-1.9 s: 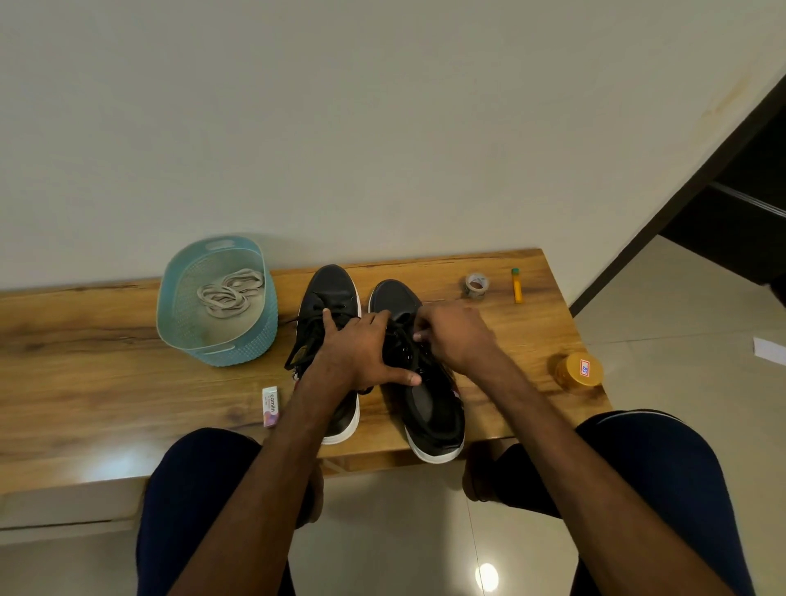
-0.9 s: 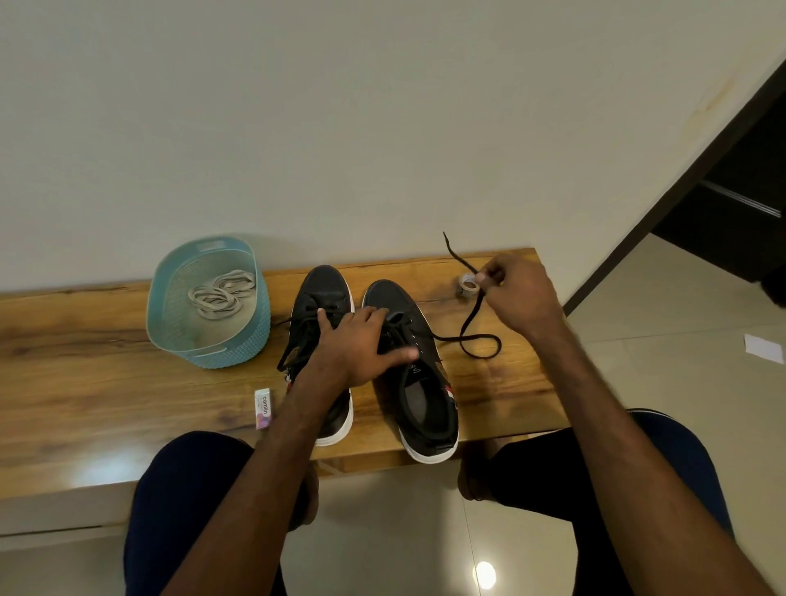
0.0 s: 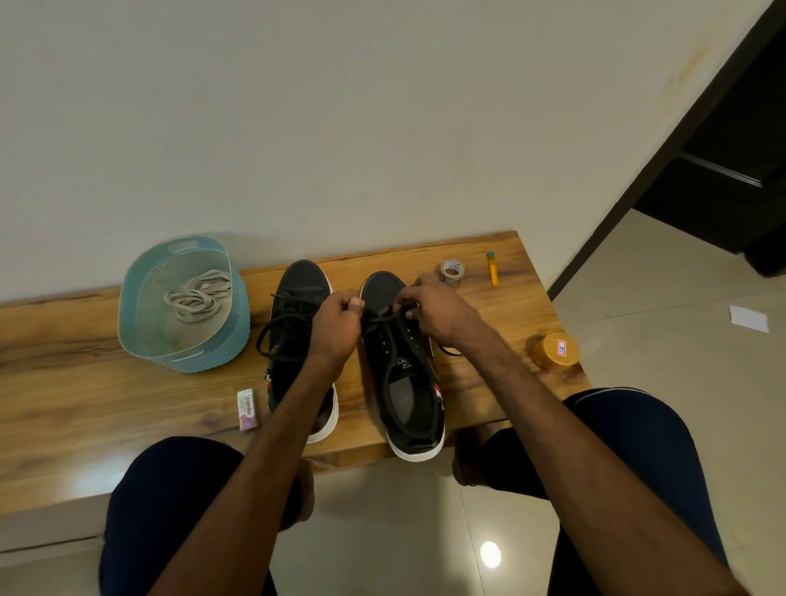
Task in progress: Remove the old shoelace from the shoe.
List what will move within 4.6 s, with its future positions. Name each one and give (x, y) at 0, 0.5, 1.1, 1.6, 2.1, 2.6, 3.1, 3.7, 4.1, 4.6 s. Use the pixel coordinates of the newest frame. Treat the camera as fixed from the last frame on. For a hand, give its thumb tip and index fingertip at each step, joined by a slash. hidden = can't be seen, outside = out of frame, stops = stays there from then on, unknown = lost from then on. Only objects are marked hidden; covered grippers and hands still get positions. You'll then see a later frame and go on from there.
black shoelace: (384, 321) (376, 320) (353, 314) (392, 318) (387, 319) (347, 321) (347, 316) (385, 326) (408, 310) (405, 310)
left hand: (360, 300)/(365, 303) (348, 285)/(356, 294) (315, 265)/(313, 266) (373, 308)/(370, 305) (384, 324)/(385, 312) (319, 294)/(312, 273) (308, 273)/(302, 272) (390, 362)/(376, 311) (403, 358)/(385, 314) (393, 365)/(379, 315)
right hand: (409, 312)/(396, 306) (423, 311)/(397, 306) (418, 316)/(393, 305) (417, 317)/(391, 306) (421, 315)/(392, 305) (423, 313)/(391, 308) (421, 314)/(392, 309) (394, 322)/(396, 319) (417, 291)/(409, 306) (409, 284)/(410, 290)

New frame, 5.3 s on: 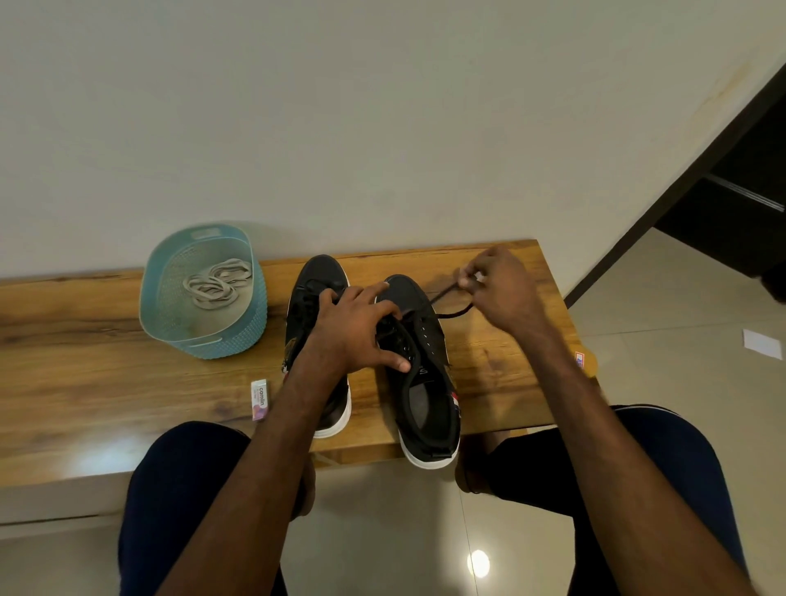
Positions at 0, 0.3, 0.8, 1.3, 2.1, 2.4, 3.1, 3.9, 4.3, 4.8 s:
black shoelace: (447, 306) (410, 319) (436, 313) (447, 305) (417, 314) (419, 314) (457, 306) (422, 313) (408, 313) (416, 314)
left hand: (410, 365)/(399, 312) (409, 365)/(398, 313) (408, 365)/(399, 309) (409, 364)/(399, 307) (410, 364)/(397, 308) (410, 365)/(396, 310) (414, 358)/(396, 314) (418, 317)/(414, 314) (399, 300)/(401, 281) (397, 310)/(399, 297)
right hand: (460, 284)/(461, 283) (411, 321)/(411, 315) (437, 294)/(439, 285) (470, 275)/(469, 265) (422, 311)/(420, 303) (424, 315)/(418, 306) (458, 276)/(460, 277) (441, 312)/(425, 307) stops

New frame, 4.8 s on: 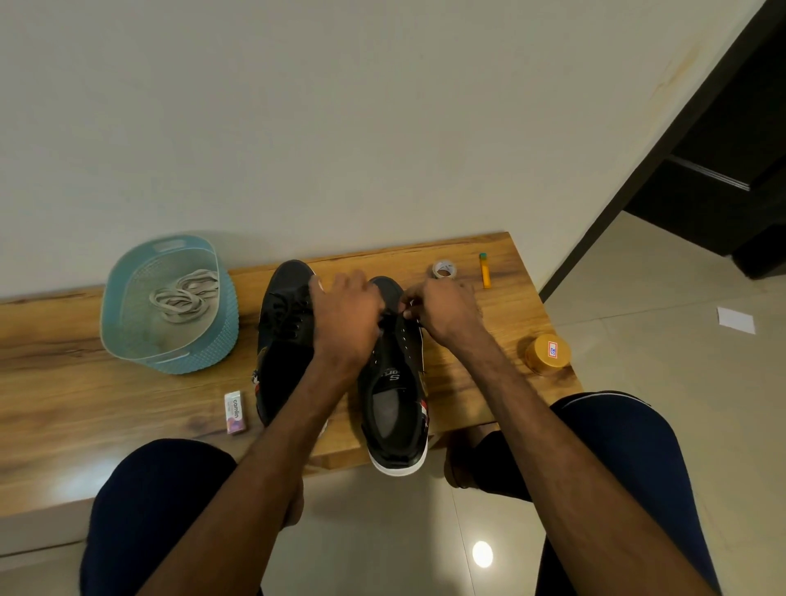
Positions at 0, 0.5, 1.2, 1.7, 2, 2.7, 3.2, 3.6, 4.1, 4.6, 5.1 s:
black shoelace: (388, 315) (391, 312) (394, 313) (345, 297) (344, 294) (345, 298) (344, 305) (357, 292) (345, 292) (354, 293) (359, 288)
left hand: (368, 312)/(369, 298) (387, 322)/(391, 301) (385, 316)/(382, 291) (276, 264)/(265, 256) (392, 323)/(391, 308) (359, 323)/(334, 294) (396, 347)/(370, 331) (391, 346)/(354, 324) (383, 341)/(361, 322) stops
right hand: (413, 306)/(400, 306) (411, 312)/(401, 311) (412, 312)/(405, 311) (415, 315)/(411, 314) (417, 311)/(409, 312) (379, 313)/(378, 306) (384, 314)/(375, 310) (444, 269)/(444, 260) (394, 278)/(391, 277) (378, 314)/(375, 309) (404, 286)/(395, 264)

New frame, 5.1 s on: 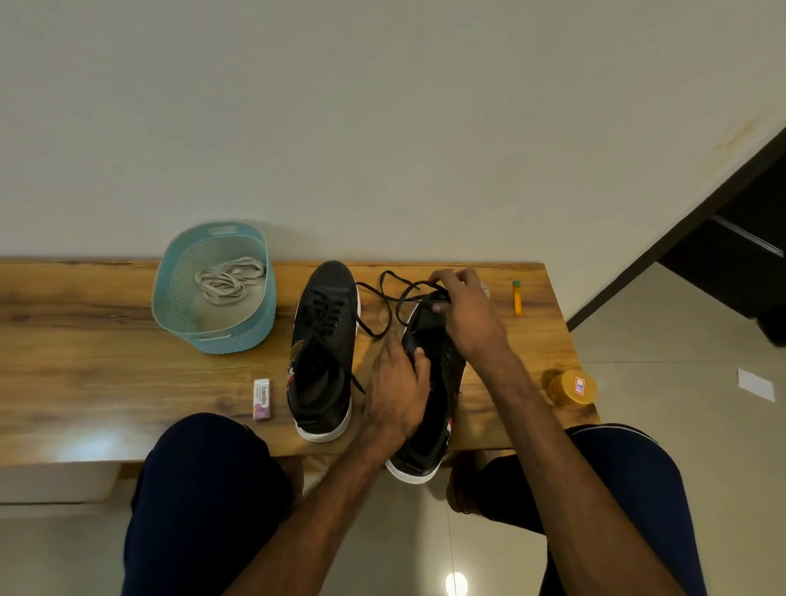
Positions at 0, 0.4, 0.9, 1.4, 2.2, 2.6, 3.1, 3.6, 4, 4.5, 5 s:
black sneaker with white sole: (427, 385) (429, 386) (428, 386) (427, 381) (424, 379) (421, 379) (422, 378) (418, 364) (419, 373) stops
black shoelace: (399, 297) (441, 296) (406, 305) (397, 306) (397, 298) (404, 297) (419, 291) (431, 280) (479, 340) (489, 359) (502, 370)
left hand: (418, 348)/(398, 327) (415, 347)/(401, 330) (422, 347)/(416, 327) (414, 341)/(407, 323) (406, 341)/(405, 327) (406, 340)/(403, 323) (425, 340)/(407, 320) (401, 318)/(394, 305) (396, 379)/(415, 373) (401, 445)/(421, 422) (403, 423)/(420, 404)
right hand: (443, 302)/(438, 279) (516, 263)/(510, 245) (422, 312)/(423, 316) (426, 329)/(432, 308) (438, 310)/(444, 301) (433, 298)/(428, 312) (453, 307)/(454, 319) (446, 294)/(435, 296) (406, 399)/(395, 390) (446, 429)/(433, 456) (440, 451)/(416, 473)

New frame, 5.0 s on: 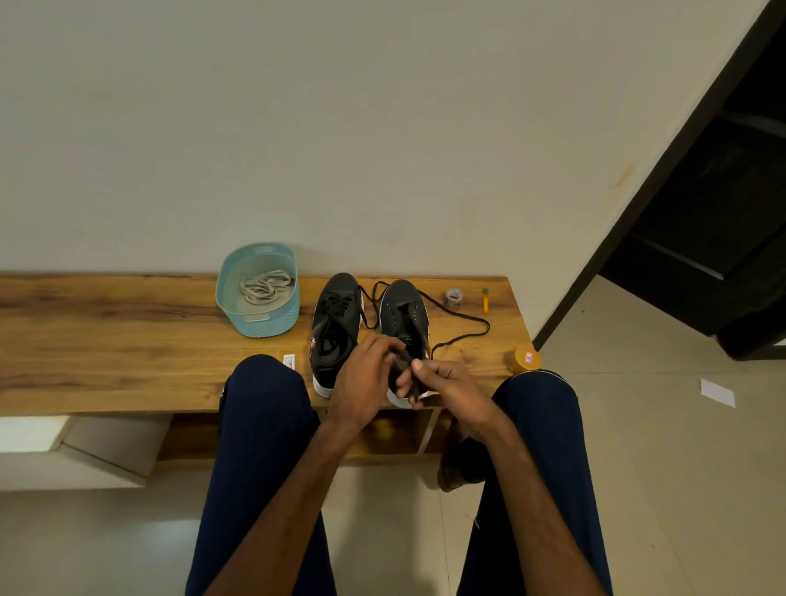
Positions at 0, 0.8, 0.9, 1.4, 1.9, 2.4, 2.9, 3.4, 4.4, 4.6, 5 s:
black shoelace: (453, 316) (459, 330) (460, 332) (459, 335) (446, 357) (434, 360) (454, 356) (445, 354) (454, 372) (446, 393) (467, 362)
left hand: (391, 355)/(403, 345) (416, 368)/(430, 357) (425, 369)/(435, 357) (422, 381)/(436, 378) (440, 401)/(446, 409) (415, 351)/(420, 361) (433, 381)/(442, 397) (432, 382)/(430, 389) (455, 389)/(444, 387) (440, 364)/(436, 365) (455, 392)/(469, 369)
right hand: (413, 365)/(399, 384) (419, 358)/(393, 371) (420, 357)/(390, 379) (441, 339)/(406, 341) (462, 338)/(440, 338) (430, 356)/(426, 390) (479, 321)/(429, 314) (431, 352)/(428, 378) (460, 334)/(434, 380) (457, 342)/(433, 406) (506, 319)/(436, 332)

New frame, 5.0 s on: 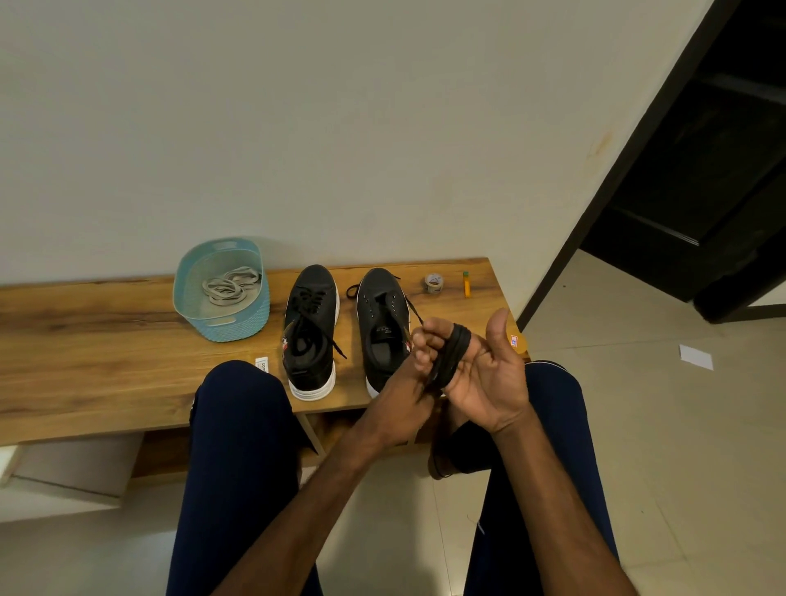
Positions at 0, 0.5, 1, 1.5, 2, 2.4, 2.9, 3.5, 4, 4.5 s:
black shoelace: (450, 356) (454, 349) (484, 311) (493, 288) (430, 317) (474, 238) (454, 295) (412, 380) (437, 315) (412, 390)
left hand: (439, 388)/(452, 362) (430, 380)/(438, 355) (395, 385)/(398, 341) (399, 372)/(395, 336) (428, 318)/(422, 303) (429, 292)/(440, 307) (424, 325)/(426, 355) (409, 314)/(403, 330) (409, 348)/(417, 361) (404, 347)/(401, 349)
right hand: (488, 308)/(412, 328) (436, 343)/(443, 371) (477, 283)/(465, 312) (486, 251)/(468, 285) (432, 266)/(367, 280) (456, 226)/(436, 258) (514, 244)/(399, 269) (433, 316)/(373, 401) (454, 276)/(388, 306) (393, 355)/(381, 387)

